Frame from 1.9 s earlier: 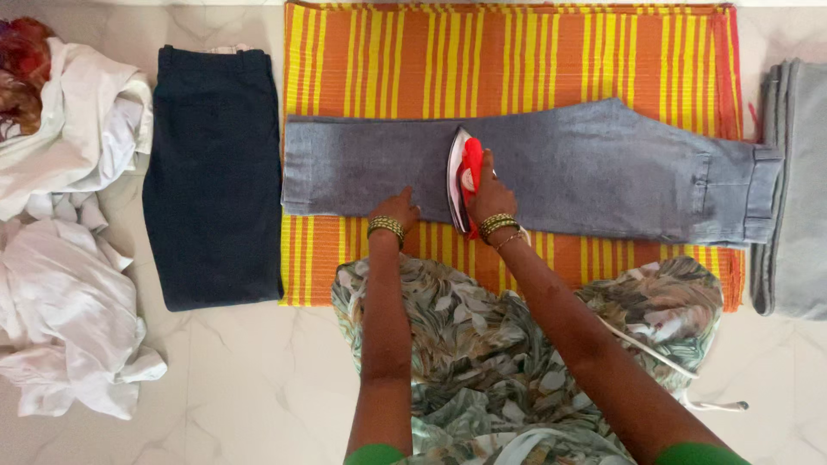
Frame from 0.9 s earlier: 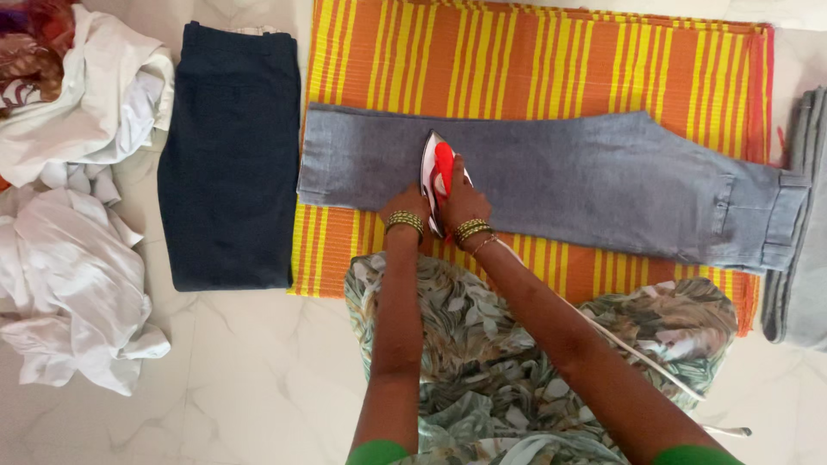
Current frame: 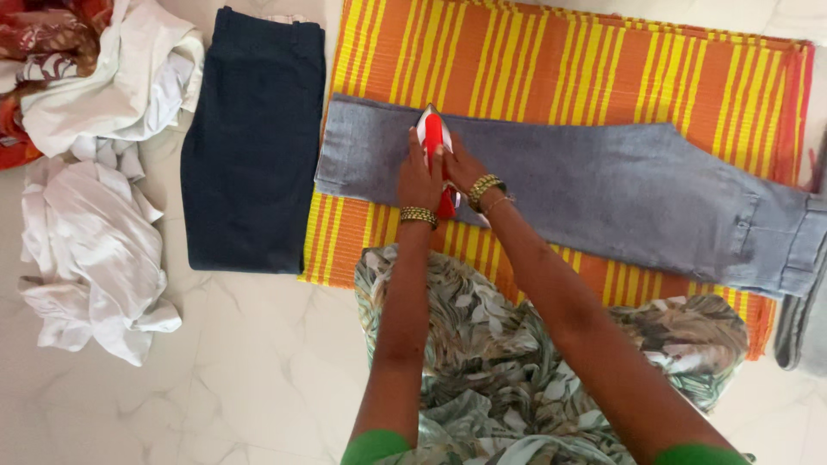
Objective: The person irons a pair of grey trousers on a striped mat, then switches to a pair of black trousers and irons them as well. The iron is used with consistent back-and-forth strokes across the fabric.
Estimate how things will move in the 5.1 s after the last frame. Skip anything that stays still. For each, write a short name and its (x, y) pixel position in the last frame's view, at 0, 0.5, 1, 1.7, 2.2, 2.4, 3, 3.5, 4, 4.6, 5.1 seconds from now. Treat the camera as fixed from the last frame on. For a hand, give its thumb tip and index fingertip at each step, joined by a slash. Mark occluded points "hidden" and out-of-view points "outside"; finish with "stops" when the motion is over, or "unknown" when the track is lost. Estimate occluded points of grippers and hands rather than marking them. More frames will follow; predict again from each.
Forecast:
red and white iron: (435, 161) (417, 162) (396, 152) (373, 153) (362, 152) (360, 154) (384, 161) (416, 166) (410, 163) (413, 166) (432, 170)
left hand: (441, 152)/(408, 129) (436, 157)/(414, 120) (409, 142)/(387, 108) (379, 142)/(359, 111) (366, 143)/(348, 111) (363, 140)/(346, 109) (392, 151)/(378, 118) (429, 155)/(415, 122) (397, 157)/(377, 128) (378, 180)/(347, 168) (388, 202)/(366, 166)
right hand: (441, 150)/(454, 132) (568, 219)/(574, 200) (675, 270)/(700, 263) (674, 271)/(690, 271) (669, 275)/(684, 277) (667, 275)/(682, 278) (671, 276)/(686, 277) (672, 273)/(686, 275) (672, 271)/(686, 271) (403, 198)/(425, 148) (422, 208)/(432, 149)

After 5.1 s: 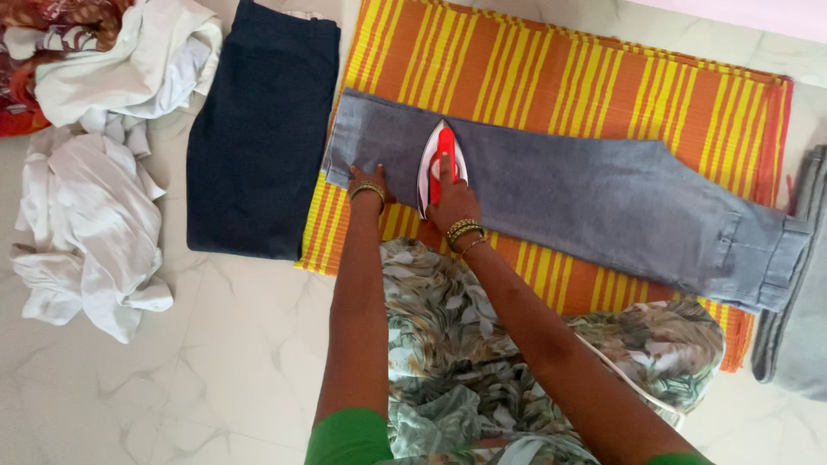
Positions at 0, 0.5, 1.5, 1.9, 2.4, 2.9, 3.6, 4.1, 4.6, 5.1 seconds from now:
red and white iron: (443, 173) (468, 179) (508, 189) (520, 188) (547, 191) (573, 204) (605, 228) (634, 231) (654, 240) (680, 231)
right hand: (432, 208)/(447, 151) (461, 213)/(478, 160) (505, 217)/(527, 169) (519, 215)/(542, 165) (547, 218)/(574, 169) (575, 224)/(608, 182) (606, 245)/(645, 208) (640, 248)/(680, 211) (660, 257)/(705, 222) (690, 247)/(734, 210)

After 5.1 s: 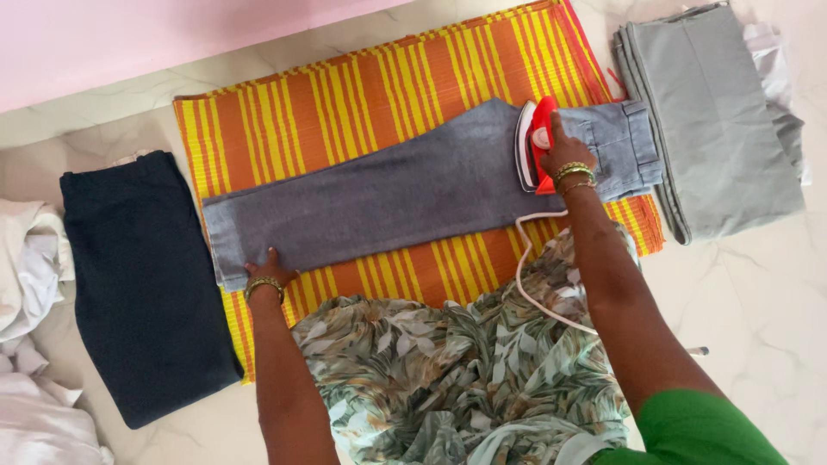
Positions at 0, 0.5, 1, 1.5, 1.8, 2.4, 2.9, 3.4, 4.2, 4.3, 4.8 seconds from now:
red and white iron: (539, 146) (575, 155) (548, 161) (497, 176) (489, 171) (468, 177) (438, 191) (412, 202) (374, 198) (369, 212) (346, 209)
left hand: (300, 271)/(271, 246) (303, 272)/(272, 246) (306, 272)/(276, 253) (362, 279)/(350, 261) (351, 262)/(334, 239) (349, 264)/(335, 258) (347, 266)/(330, 271) (355, 257)/(344, 242) stops
right hand: (546, 158)/(557, 111) (582, 170)/(599, 126) (552, 176)/(576, 129) (502, 183)/(520, 148) (500, 177)/(513, 141) (475, 183)/(489, 149) (451, 197)/(459, 162) (425, 208)/(432, 177) (380, 205)/(391, 174) (378, 217)/(385, 187) (355, 215)/(362, 183)

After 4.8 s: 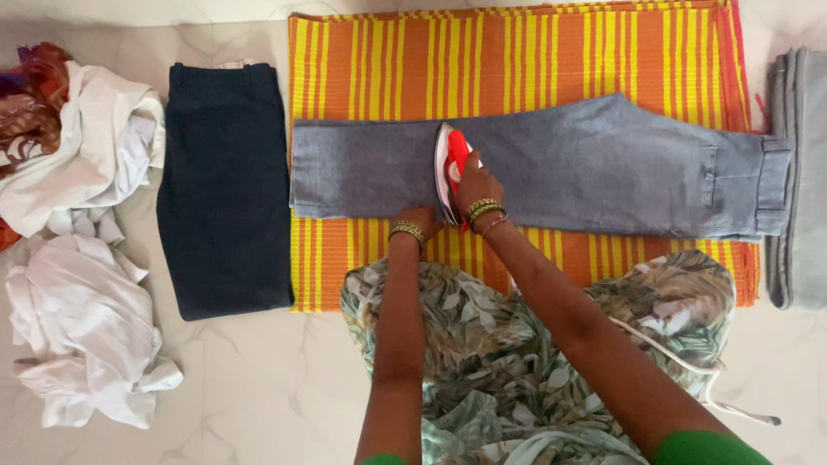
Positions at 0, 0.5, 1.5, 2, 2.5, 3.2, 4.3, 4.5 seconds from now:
red and white iron: (454, 174) (448, 173) (421, 167) (378, 154) (361, 156) (337, 158) (359, 157) (378, 158)
left hand: (444, 223)/(435, 211) (439, 220)/(427, 201) (441, 156)/(402, 132) (389, 142)/(364, 122) (370, 142)/(340, 129) (342, 148)/(312, 127) (365, 146)/(334, 124) (385, 147)/(356, 126)
right hand: (461, 183)/(478, 152) (441, 193)/(470, 139) (432, 204)/(430, 164) (623, 204)/(641, 182) (682, 223)/(694, 224) (680, 226)/(688, 228) stops

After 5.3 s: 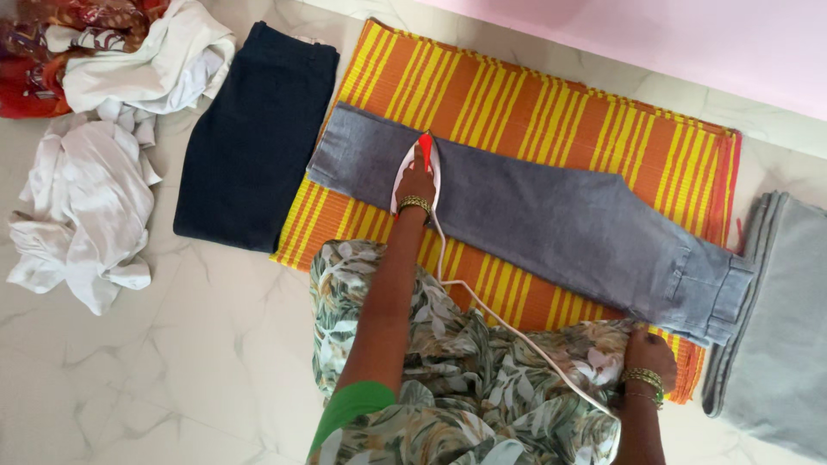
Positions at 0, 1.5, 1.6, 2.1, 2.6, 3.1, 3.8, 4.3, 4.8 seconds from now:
red and white iron: (417, 176) (435, 193) (441, 196) (464, 204) (484, 206) (501, 213) (529, 236) (543, 250) (564, 253)
left hand: (436, 172)/(419, 151) (394, 215)/(365, 181) (394, 214)/(366, 181) (393, 217)/(366, 182) (390, 215)/(368, 181) (388, 217)/(369, 183) stops
right hand: (640, 326)/(648, 334) (425, 201)/(437, 165) (428, 221)/(441, 174) (460, 218)/(472, 173) (481, 218)/(495, 176) (500, 223)/(514, 184) (527, 252)/(547, 211) (538, 267)/(565, 227) (568, 257)/(584, 226)

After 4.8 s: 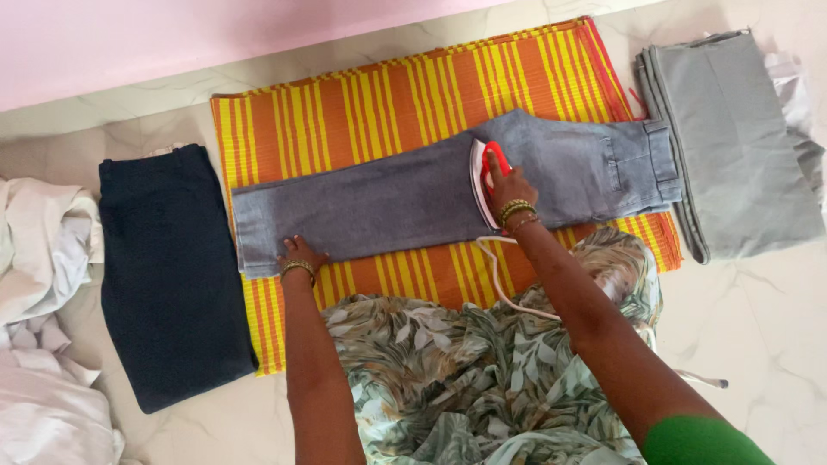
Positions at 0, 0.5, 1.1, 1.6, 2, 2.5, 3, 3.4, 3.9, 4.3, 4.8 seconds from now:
red and white iron: (491, 183) (514, 179) (526, 183) (526, 183) (531, 168) (555, 164) (574, 157) (560, 183) (538, 183) (526, 187) (505, 201)
left hand: (329, 253)/(295, 234) (327, 253)/(293, 234) (329, 255)/(294, 234) (329, 256)/(293, 234) (325, 255)/(289, 235) (326, 257)/(291, 234) (327, 255)/(292, 234) (329, 257)/(293, 235) (325, 256)/(291, 235) (317, 263)/(286, 258) (326, 263)/(292, 265)
right hand: (496, 184)/(492, 151) (514, 180)/(515, 142) (531, 172)/(530, 143) (523, 205)/(541, 167) (535, 186)/(544, 145) (555, 182)/(571, 142) (575, 172)/(602, 133) (562, 202)/(582, 161) (535, 198)/(559, 159) (521, 207)/(546, 166) (502, 223)/(520, 182)

